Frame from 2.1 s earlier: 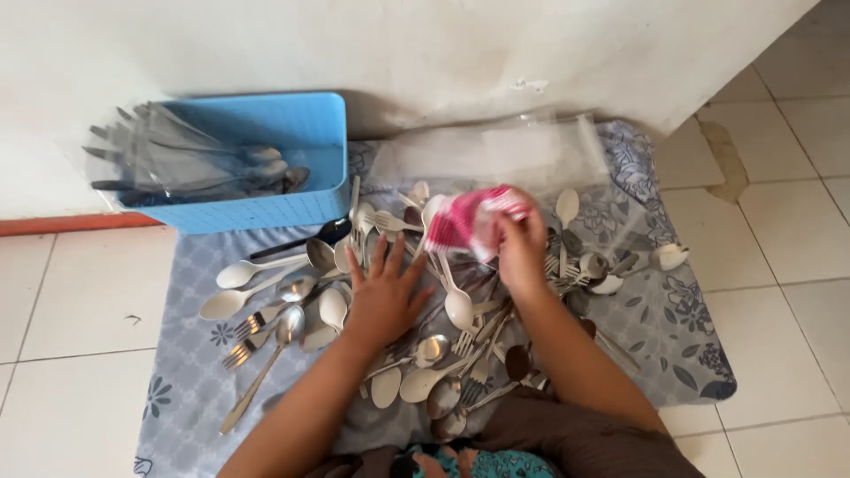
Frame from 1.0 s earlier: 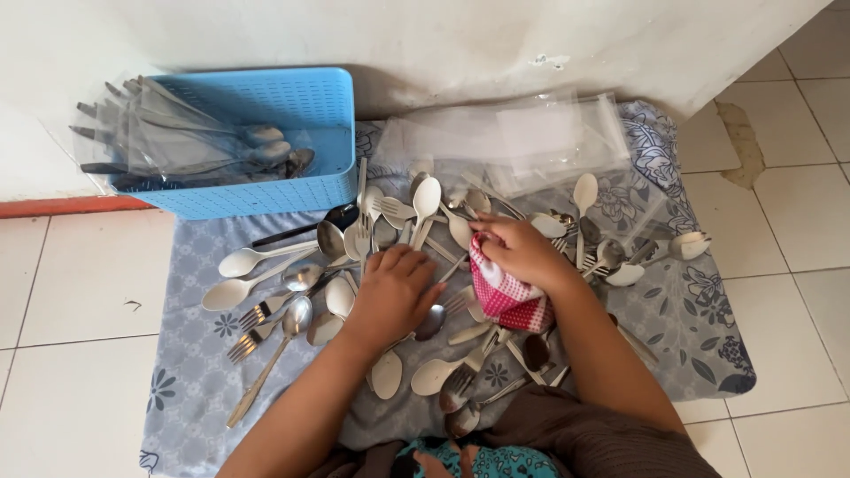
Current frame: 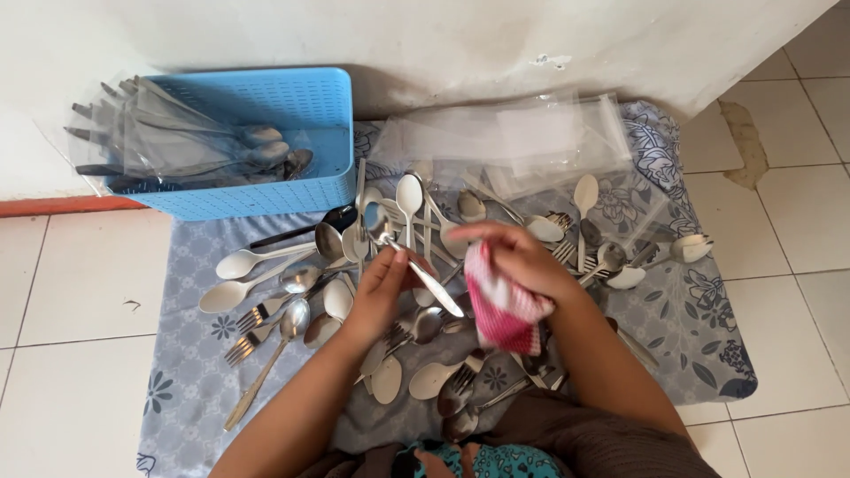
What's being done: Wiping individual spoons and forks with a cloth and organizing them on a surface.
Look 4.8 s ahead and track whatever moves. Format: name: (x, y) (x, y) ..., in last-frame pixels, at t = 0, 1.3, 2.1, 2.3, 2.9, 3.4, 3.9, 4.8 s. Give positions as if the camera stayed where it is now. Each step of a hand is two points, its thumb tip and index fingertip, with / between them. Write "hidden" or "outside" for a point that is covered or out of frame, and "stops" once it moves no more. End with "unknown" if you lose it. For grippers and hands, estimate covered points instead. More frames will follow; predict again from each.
pink and white checkered cloth: (503, 301) (499, 309) (482, 321) (473, 322) (479, 302) (499, 210) (487, 225) (493, 219)
small bunch of metal spoons: (402, 252) (410, 234) (423, 227) (422, 230) (414, 227) (427, 227) (428, 228) (440, 245)
left hand: (398, 252)/(420, 265) (382, 242)/(404, 259) (406, 253)/(419, 226) (409, 254)/(417, 227) (409, 259)/(407, 223) (409, 266)/(420, 231) (420, 276)/(438, 242) (422, 269)/(407, 272)
right hand: (490, 248)/(456, 232) (480, 262)/(447, 231) (460, 280)/(429, 228) (453, 281)/(425, 231) (471, 251)/(447, 231) (546, 207)/(513, 188) (451, 260)/(480, 210) (477, 226)/(500, 202)

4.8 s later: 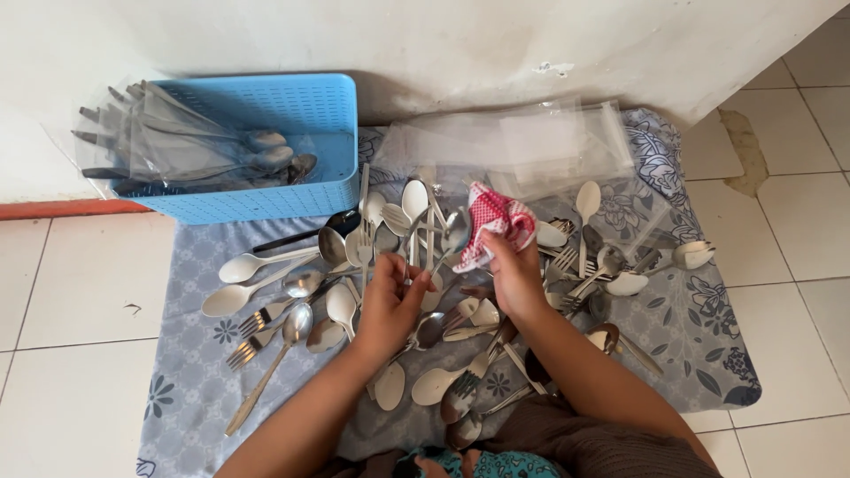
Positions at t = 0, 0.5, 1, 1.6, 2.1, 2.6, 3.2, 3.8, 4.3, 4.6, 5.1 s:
pink and white checkered cloth: (494, 224) (489, 219) (461, 240) (463, 243) (472, 232) (452, 251) (484, 229) (478, 244) (475, 253) (504, 238) (490, 247)
small bunch of metal spoons: (441, 250) (416, 239) (428, 248) (456, 274) (462, 273) (462, 277) (464, 276) (459, 276) (448, 275) (451, 261) (449, 264)
left hand: (423, 274)/(408, 277) (412, 269)/(395, 266) (428, 273)/(408, 267) (443, 296)/(433, 276) (438, 298)/(438, 272) (444, 300)/(438, 286) (440, 301)/(439, 270) (441, 295)/(440, 267) (439, 286)/(437, 258) (440, 283)/(444, 256) (440, 285)/(449, 263)
right hand: (478, 231)/(501, 208) (492, 227)/(512, 197) (474, 255)/(478, 212) (463, 253)/(477, 221) (464, 235)/(474, 223) (452, 247)/(462, 240) (473, 233)/(486, 218) (477, 250)/(485, 231) (461, 260)/(472, 233) (490, 235)/(504, 215) (477, 242)/(489, 223)

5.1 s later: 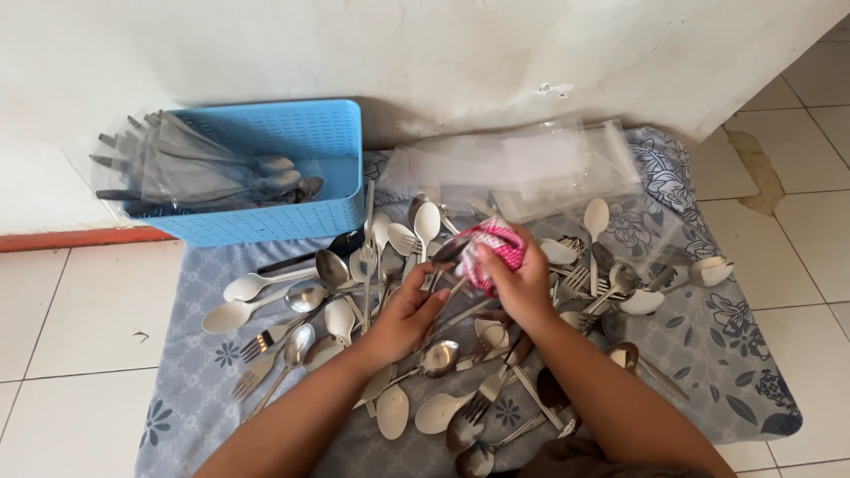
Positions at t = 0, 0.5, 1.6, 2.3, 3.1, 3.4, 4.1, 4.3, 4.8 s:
pink and white checkered cloth: (487, 252) (487, 251) (472, 261) (506, 256) (507, 248) (502, 246) (501, 246) (511, 246) (512, 241)
small bunch of metal spoons: (446, 272) (444, 276) (444, 280) (460, 283) (461, 284) (460, 282) (462, 286) (465, 281) (464, 280)
left hand: (438, 294)/(447, 271) (428, 283)/(448, 273) (443, 305)/(449, 297) (446, 301)/(457, 287) (444, 296)/(457, 289) (445, 297)/(456, 291) (452, 303)/(452, 308) (455, 301)/(450, 312) (453, 301)/(453, 305)
right hand: (474, 247)/(485, 228) (464, 254)/(478, 230) (461, 276)/(465, 231) (483, 256)/(502, 233) (488, 247)/(510, 225) (476, 252)/(504, 221) (468, 263)/(499, 221) (491, 242)/(514, 217) (486, 241)/(511, 214)

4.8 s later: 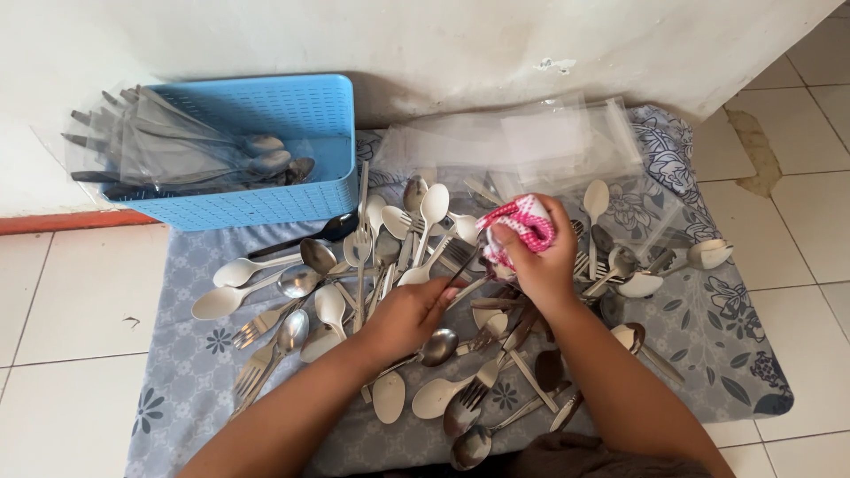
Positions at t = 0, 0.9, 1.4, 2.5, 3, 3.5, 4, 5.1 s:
right hand: (491, 229)/(517, 203) (487, 235)/(517, 210) (501, 229)/(523, 207) (498, 233)/(521, 206) (506, 225)/(529, 199) (502, 223)/(528, 197) (519, 216)/(545, 191) (483, 236)/(508, 202)

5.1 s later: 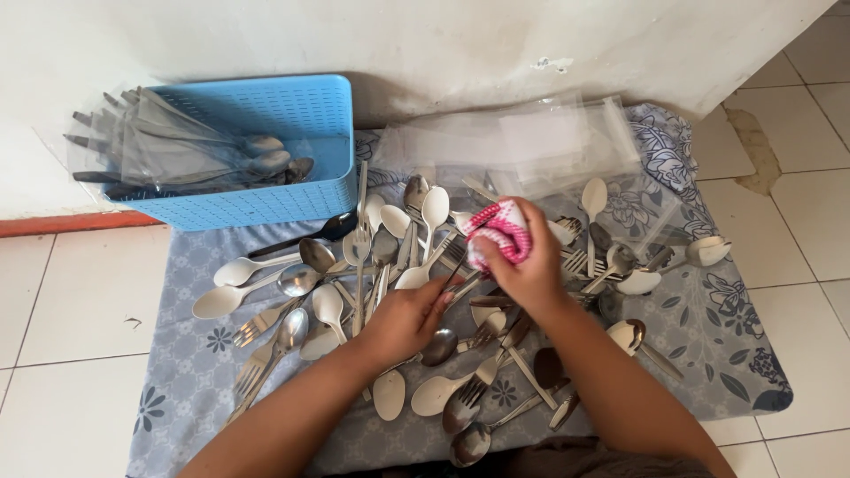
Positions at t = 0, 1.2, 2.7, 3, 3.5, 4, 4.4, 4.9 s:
pink and white checkered cloth: (498, 235) (524, 223) (495, 238) (511, 227) (477, 230) (482, 240) (495, 239) (491, 239)
small bunch of metal spoons: (464, 271) (470, 265) (451, 245) (442, 235) (449, 241) (446, 260) (449, 249) (447, 252)
left hand: (451, 298)/(452, 286) (452, 295)/(453, 285) (429, 283)/(439, 263) (423, 276)/(431, 258) (434, 277)/(437, 262) (438, 288)/(443, 271) stops
right hand: (478, 235)/(503, 201) (511, 216)/(530, 199) (479, 239)/(499, 200) (523, 212)/(519, 209) (525, 207)/(484, 222) (467, 240)/(482, 226) (490, 227)/(492, 234) (480, 233)/(489, 226)

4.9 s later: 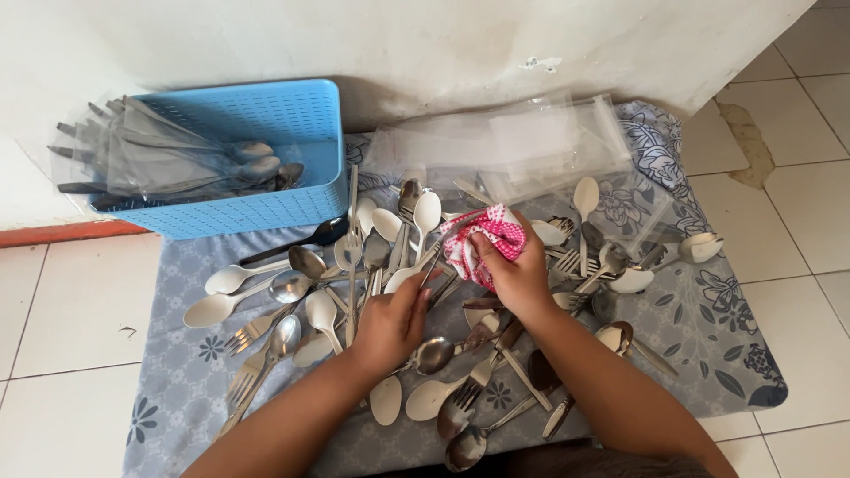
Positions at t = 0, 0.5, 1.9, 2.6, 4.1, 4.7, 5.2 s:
pink and white checkered cloth: (483, 243) (481, 246) (475, 248) (487, 234) (489, 235) (490, 231) (514, 220)
small bunch of metal spoons: (440, 256) (437, 257) (434, 265) (442, 253) (469, 293) (471, 288) (470, 279)
left hand: (428, 294)/(439, 270) (422, 291)/(435, 268) (423, 294)/(432, 272) (426, 288)/(439, 266) (442, 306)/(455, 304) (444, 303)/(461, 303) (445, 296)/(454, 312)
right hand: (472, 237)/(482, 230) (474, 240)/(477, 240) (463, 252)/(472, 244) (480, 226)/(488, 224) (487, 261)/(475, 234) (479, 237)/(482, 227) (496, 218)/(507, 211)

